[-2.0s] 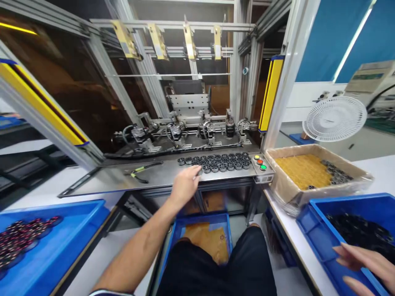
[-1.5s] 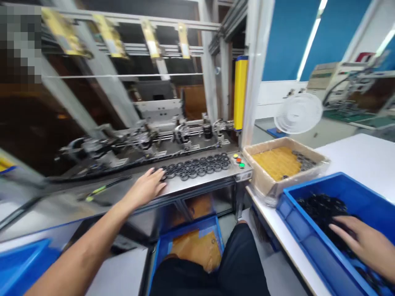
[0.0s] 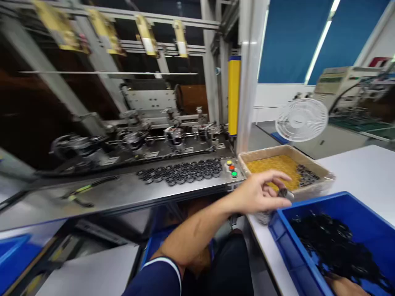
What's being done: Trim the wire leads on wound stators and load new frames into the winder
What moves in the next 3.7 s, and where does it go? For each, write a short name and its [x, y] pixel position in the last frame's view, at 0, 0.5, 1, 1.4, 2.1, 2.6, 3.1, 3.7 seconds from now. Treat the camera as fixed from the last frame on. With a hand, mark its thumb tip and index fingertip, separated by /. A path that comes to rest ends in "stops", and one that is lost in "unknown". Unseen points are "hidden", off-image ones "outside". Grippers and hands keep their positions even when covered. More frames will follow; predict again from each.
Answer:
silver stator core: [286, 195] [229, 274] outside outside outside outside [234, 280] outside
black plastic end cap: hidden hidden outside outside outside outside [227, 282] outside
left hand: [292, 209]/[290, 183] outside/[241, 263] outside outside outside/[262, 275] outside/[278, 295] outside/[253, 270] outside

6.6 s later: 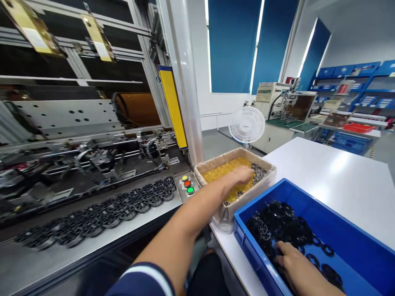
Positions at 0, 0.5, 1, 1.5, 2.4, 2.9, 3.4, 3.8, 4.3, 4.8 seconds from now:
silver stator core: hidden hidden [218, 231] outside outside [212, 289] outside outside outside outside

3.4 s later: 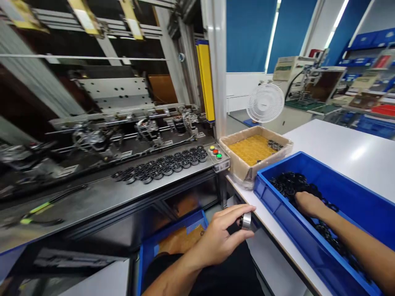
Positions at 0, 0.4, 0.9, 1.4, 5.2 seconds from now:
silver stator core: [246, 220] [246, 218] [262, 226] [260, 228] hidden
black plastic end cap: [240, 221] [241, 218] [256, 225] [254, 228] hidden
black plastic end cap: hidden [275, 210] [269, 228] [267, 230] hidden
left hand: [254, 235]/[256, 210] [259, 241]/[254, 204] [274, 249]/[270, 214] [273, 252]/[269, 215] unknown
right hand: [291, 195]/[303, 206] [283, 207]/[280, 204] [278, 236]/[269, 218] [273, 236]/[269, 220] [32, 229]/[43, 196]

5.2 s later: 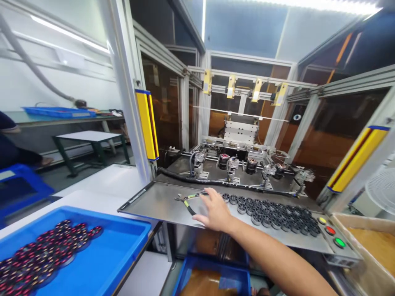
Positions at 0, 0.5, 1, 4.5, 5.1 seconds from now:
green and black wire cutters: [191, 201] [189, 198] [192, 197] [225, 173] [216, 157]
right hand: [193, 220]/[200, 196] [188, 219]/[192, 198] [197, 206]/[192, 207] [225, 171]/[218, 181] [215, 155]/[214, 159]

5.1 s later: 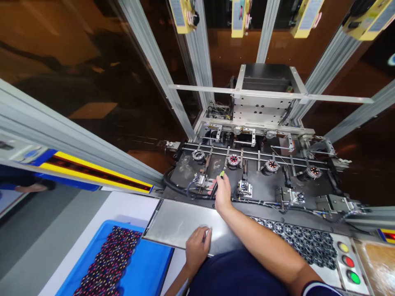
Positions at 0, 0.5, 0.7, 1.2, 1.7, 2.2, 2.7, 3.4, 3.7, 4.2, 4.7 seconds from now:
green and black wire cutters: [220, 178] [224, 178] [225, 177] [234, 215] [269, 187] [270, 185] [322, 201] [317, 194] [316, 220] [212, 231] [215, 227]
left hand: [210, 231]/[210, 231] [210, 231]/[210, 230] [210, 232]/[210, 231] [210, 232]/[210, 230] [211, 233]/[209, 232] [212, 233]/[209, 232] [211, 234]/[208, 232] [209, 234]/[207, 232] [212, 236]/[207, 232] [212, 242]/[215, 243] [224, 172]/[226, 160]
right hand: [218, 177]/[220, 173] [223, 175]/[223, 173] [224, 174]/[224, 173] [233, 210]/[226, 201] [269, 186]/[266, 181] [271, 182]/[268, 182] [325, 205]/[314, 196] [320, 191]/[313, 188] [318, 228]/[300, 211] [208, 254]/[215, 226] [282, 171]/[275, 163]

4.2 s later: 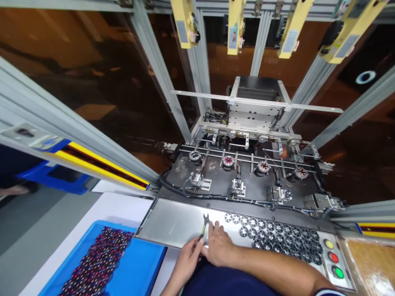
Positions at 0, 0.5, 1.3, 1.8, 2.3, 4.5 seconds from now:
red wire wound stator: [228, 161] [228, 161] [229, 163] [219, 169] [174, 222] [177, 216]
copper wire wound stator: [264, 166] [264, 166] [263, 167] [265, 163] [184, 223] [187, 219]
copper wire wound stator: [301, 172] [301, 172] [301, 172] [301, 172] [301, 172] [245, 192]
left hand: [205, 238]/[209, 241] [219, 171]/[220, 159] [226, 167]/[228, 164] [218, 173]/[221, 175] [176, 224]/[178, 223] [151, 287]/[139, 274]
right hand: [201, 250]/[209, 225] [272, 171]/[266, 164] [264, 172]/[263, 169] [266, 168]/[262, 168] [186, 230]/[185, 228] [252, 199]/[249, 195]

